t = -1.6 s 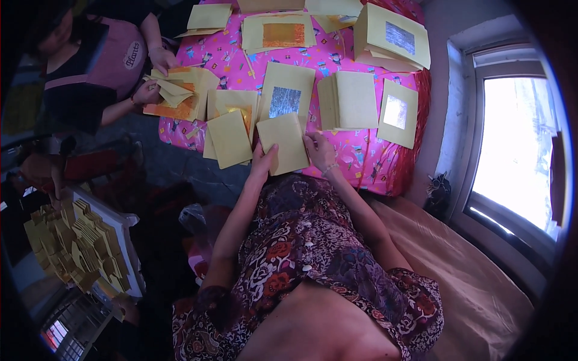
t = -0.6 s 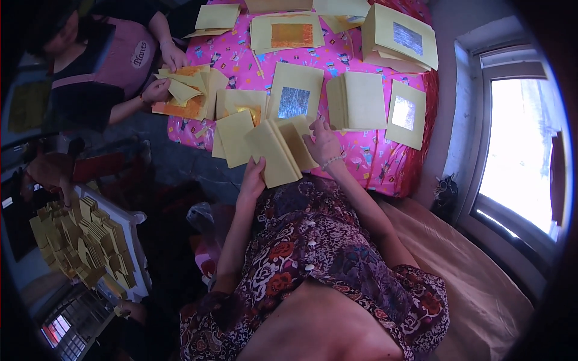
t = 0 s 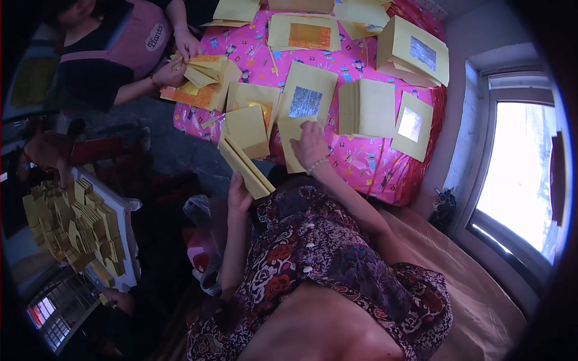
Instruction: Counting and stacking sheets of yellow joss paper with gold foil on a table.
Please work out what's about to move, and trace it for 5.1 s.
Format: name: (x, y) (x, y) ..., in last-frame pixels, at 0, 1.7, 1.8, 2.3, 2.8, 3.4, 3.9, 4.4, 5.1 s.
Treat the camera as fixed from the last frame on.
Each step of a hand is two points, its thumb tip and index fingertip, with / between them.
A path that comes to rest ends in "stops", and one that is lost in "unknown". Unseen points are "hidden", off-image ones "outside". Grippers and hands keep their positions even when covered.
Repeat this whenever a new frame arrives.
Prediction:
stack of folded yellow joss paper: (246, 166) (293, 147) (292, 148) (265, 164) (241, 179) (242, 179) (243, 180) (262, 167) (278, 161)
folded yellow joss paper sheets: (247, 131) (247, 131) (247, 131) (247, 131) (248, 130) (251, 131) (248, 128) (316, 110) (307, 140)
left hand: (236, 173)/(243, 163) (287, 148)/(285, 142) (286, 149)/(283, 143) (252, 169)/(254, 155) (229, 186)/(234, 175) unknown
right hand: (295, 141)/(305, 129) (304, 149)/(318, 144) (304, 151)/(316, 145) (278, 165)/(286, 157) (261, 134)/(275, 126) (263, 132)/(277, 126) (263, 130)/(272, 127) (332, 110)/(341, 109) (317, 142)/(325, 140)

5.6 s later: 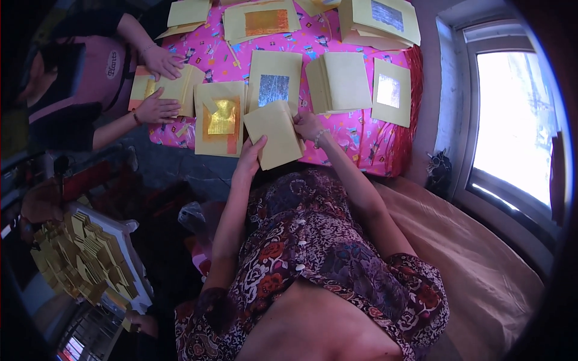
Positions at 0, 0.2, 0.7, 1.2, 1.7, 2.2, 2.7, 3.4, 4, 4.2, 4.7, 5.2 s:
stack of folded yellow joss paper: (273, 135) (272, 134) (269, 135) (268, 134) (265, 134) (268, 135) (275, 136) (285, 138) (282, 135) (281, 134) (316, 119) (359, 85)
left hand: (265, 136)/(265, 128) (264, 135)/(264, 128) (263, 136)/(260, 128) (264, 137)/(245, 132) (265, 135)/(254, 130) (266, 135)/(260, 128) (275, 147)/(256, 125) (284, 152)/(265, 117) (282, 151)/(272, 123) (278, 148)/(270, 123) (302, 118)/(296, 94) (322, 90)/(303, 74)
right hand: (293, 125)/(295, 125) (291, 124)/(292, 124) (290, 125)/(293, 123) (280, 132)/(291, 122) (272, 134)/(288, 120) (273, 136)/(287, 122) (285, 149)/(294, 122) (291, 154)/(298, 118) (288, 151)/(300, 118) (290, 149)/(297, 119) (327, 120)/(335, 101) (369, 78)/(361, 79)

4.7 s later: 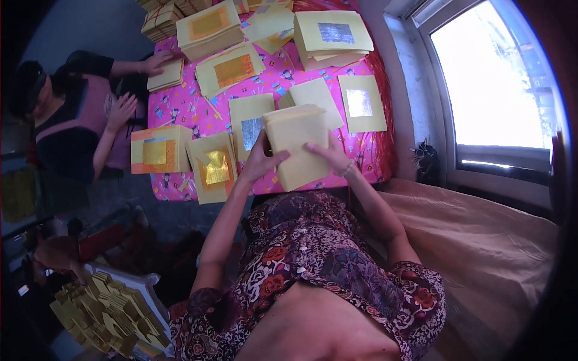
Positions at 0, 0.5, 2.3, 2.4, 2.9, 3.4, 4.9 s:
stack of folded yellow joss paper: (298, 146) (329, 104) (298, 129) (300, 131) (299, 134) (298, 144) (292, 143)
left hand: (285, 148)/(276, 129) (300, 119)/(280, 109) (291, 131)/(293, 127) (291, 134)/(292, 129) (288, 124)/(284, 118) (285, 134)/(283, 128) (284, 154)/(282, 145)
right hand: (307, 144)/(312, 126) (335, 96)/(331, 99) (301, 121)/(300, 125) (301, 124)/(300, 128) (301, 128)/(294, 119) (300, 139)/(295, 119) (299, 140)/(290, 144)

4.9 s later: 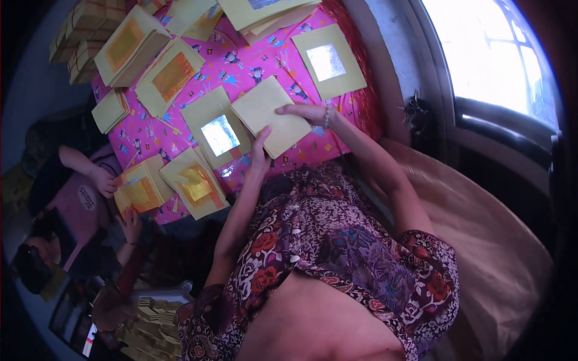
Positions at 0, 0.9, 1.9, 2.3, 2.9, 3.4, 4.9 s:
stack of folded yellow joss paper: (271, 116) (259, 111) (260, 113) (265, 118) (266, 121) (267, 123) (271, 122)
left hand: (268, 128)/(266, 119) (252, 120)/(255, 113) (206, 74)/(206, 72) (249, 79)/(257, 88) (254, 86)/(257, 94) (255, 90)/(259, 97) (254, 89)/(261, 97)
right hand: (277, 110)/(273, 116) (263, 107)/(258, 111) (299, 97)/(300, 96) (315, 123)/(279, 130) (312, 122)/(278, 115) (310, 124)/(278, 117) (303, 121)/(277, 119)

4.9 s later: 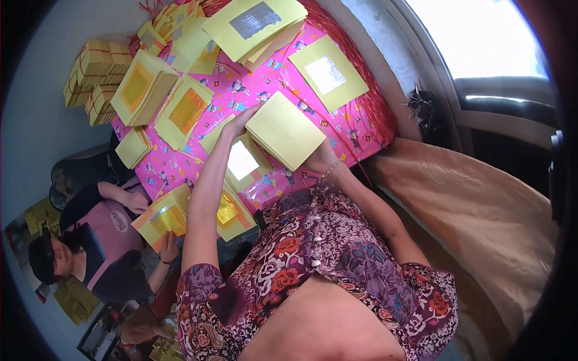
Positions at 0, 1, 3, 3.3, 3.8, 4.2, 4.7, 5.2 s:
stack of folded yellow joss paper: (285, 130) (283, 135) (277, 132) (274, 133) (274, 133) (277, 135) (271, 138) (271, 138)
red ribbon: hidden hidden hidden hidden hidden (298, 103) (303, 51) (372, 11)
left hand: (264, 101)/(273, 106) (244, 137)/(261, 124) (267, 139)/(260, 135) (263, 138)/(272, 132) (265, 139)/(263, 134) (263, 145)/(240, 141) (239, 160)/(218, 156) (264, 109)/(263, 98)
right hand: (315, 125)/(291, 126) (275, 113)/(274, 118) (280, 115)/(275, 123) (277, 122)/(274, 130) (278, 119)/(276, 127) (293, 54)/(291, 54) (336, 24)/(328, 32) outside/(386, 1)

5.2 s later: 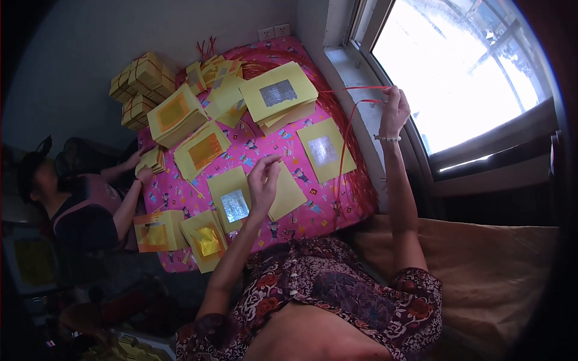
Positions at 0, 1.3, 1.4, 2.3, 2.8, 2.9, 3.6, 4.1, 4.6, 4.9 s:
red ribbon: (372, 100) (319, 122) (294, 126) (281, 187) (285, 190) (286, 190) (289, 202) (292, 199) (294, 196) (297, 212)
left hand: (276, 163)/(276, 155) (227, 104)/(253, 87) (182, 119)/(200, 96) (251, 203)/(255, 197) (254, 204)/(257, 201) (256, 204)/(259, 202) (263, 205)/(269, 207) (262, 201)/(268, 203) (268, 195)/(275, 194) (256, 178)/(263, 175)
right hand: (395, 89)/(384, 93) (377, 122)/(355, 115) (352, 120)/(331, 115) (308, 167)/(307, 169) (311, 170)/(310, 175) (310, 171)/(309, 176) (298, 180)/(301, 186) (300, 180)/(299, 183) (300, 183)/(299, 180) (304, 168)/(300, 163)

